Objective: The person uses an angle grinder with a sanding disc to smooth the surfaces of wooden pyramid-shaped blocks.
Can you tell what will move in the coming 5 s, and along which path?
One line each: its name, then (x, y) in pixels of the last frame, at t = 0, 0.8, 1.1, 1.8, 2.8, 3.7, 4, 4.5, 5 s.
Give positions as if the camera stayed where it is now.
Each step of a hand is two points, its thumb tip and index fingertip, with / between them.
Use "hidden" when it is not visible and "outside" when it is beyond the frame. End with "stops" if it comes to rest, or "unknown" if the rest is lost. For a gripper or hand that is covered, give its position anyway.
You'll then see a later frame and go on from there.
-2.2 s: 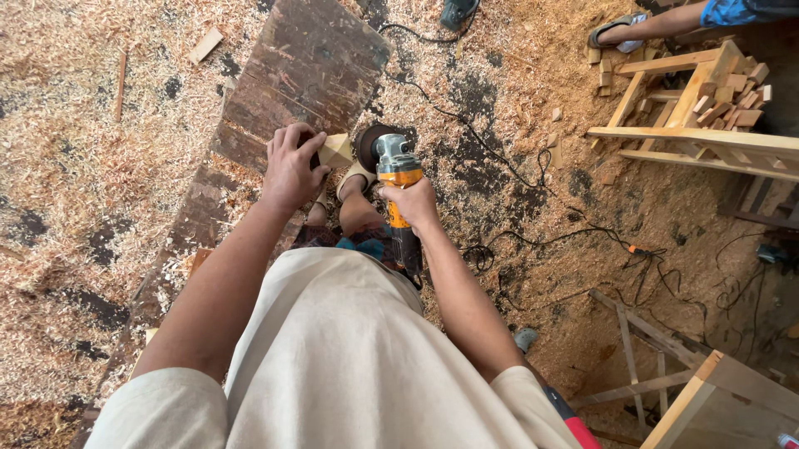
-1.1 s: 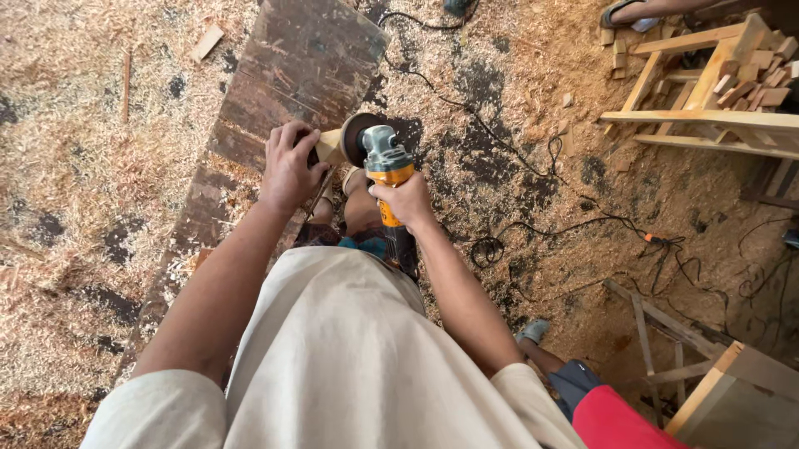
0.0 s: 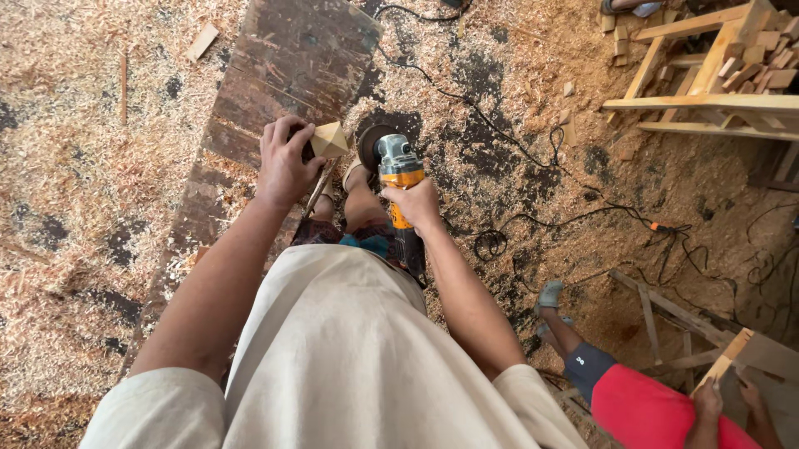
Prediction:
orange angle grinder with sanding disc: (401, 178) (405, 179) (384, 167) (384, 167) (417, 179) (382, 174) (397, 167) stops
pale wooden pyramid block: (328, 141) (330, 143) (325, 141) (325, 139) (312, 135) (325, 146) (332, 147) stops
left hand: (322, 164)/(313, 130) (322, 164)/(313, 129) (321, 163)/(312, 128) (319, 162)/(310, 127) (320, 156)/(286, 115) (325, 172)/(314, 132) stops
right hand: (385, 192)/(389, 185) (391, 194)/(394, 187) (369, 185)/(375, 178) (369, 186)/(375, 180) (402, 194)/(405, 186) (371, 194)/(376, 186) (383, 186)/(387, 178) (375, 188)/(379, 181) (378, 190)/(380, 182)

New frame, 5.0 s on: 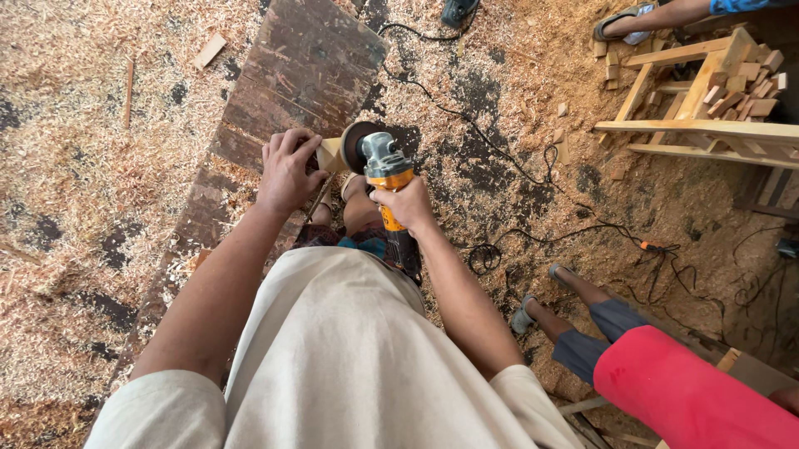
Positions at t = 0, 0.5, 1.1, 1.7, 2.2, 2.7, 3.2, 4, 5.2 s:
orange angle grinder with sanding disc: (391, 177) (408, 172) (420, 178) (389, 177) (411, 175) (412, 181) (398, 178) (400, 178) (409, 182)
pale wooden pyramid block: (330, 153) (329, 152) (322, 154) (328, 153) (333, 154) (309, 145) (329, 153) stops
left hand: (324, 177)/(318, 139) (327, 179)/(312, 137) (332, 179)/(298, 146) (333, 177)/(317, 140) (336, 179)/(319, 143) (314, 169)/(287, 131) (329, 177)/(318, 137) stops
right hand: (375, 195)/(377, 187) (391, 188)/(396, 181) (404, 193)/(406, 184) (375, 194)/(377, 186) (394, 190)/(400, 184) (397, 196)/(401, 189) (384, 197)/(388, 189) (387, 194)/(393, 188) (395, 201)/(402, 195)

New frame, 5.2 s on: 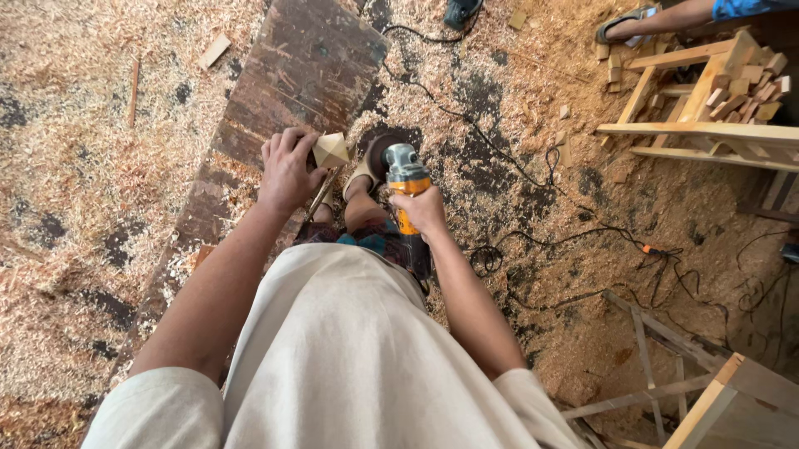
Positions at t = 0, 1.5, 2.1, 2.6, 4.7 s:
orange angle grinder with sanding disc: (408, 185) (360, 215) (240, 280) (296, 262) (361, 227)
pale wooden pyramid block: (330, 150) (201, 309) outside outside hidden
tan wooden pyramid block: hidden (138, 399) (138, 399) (121, 427) (136, 212)
left hand: (325, 174)/(315, 134) (233, 303)/(201, 286) outside (138, 406)/(123, 415) outside
right hand: (395, 203)/(401, 198) (353, 233)/(353, 221) (245, 299)/(243, 283) (292, 279)/(293, 264) (341, 238)/(347, 222)

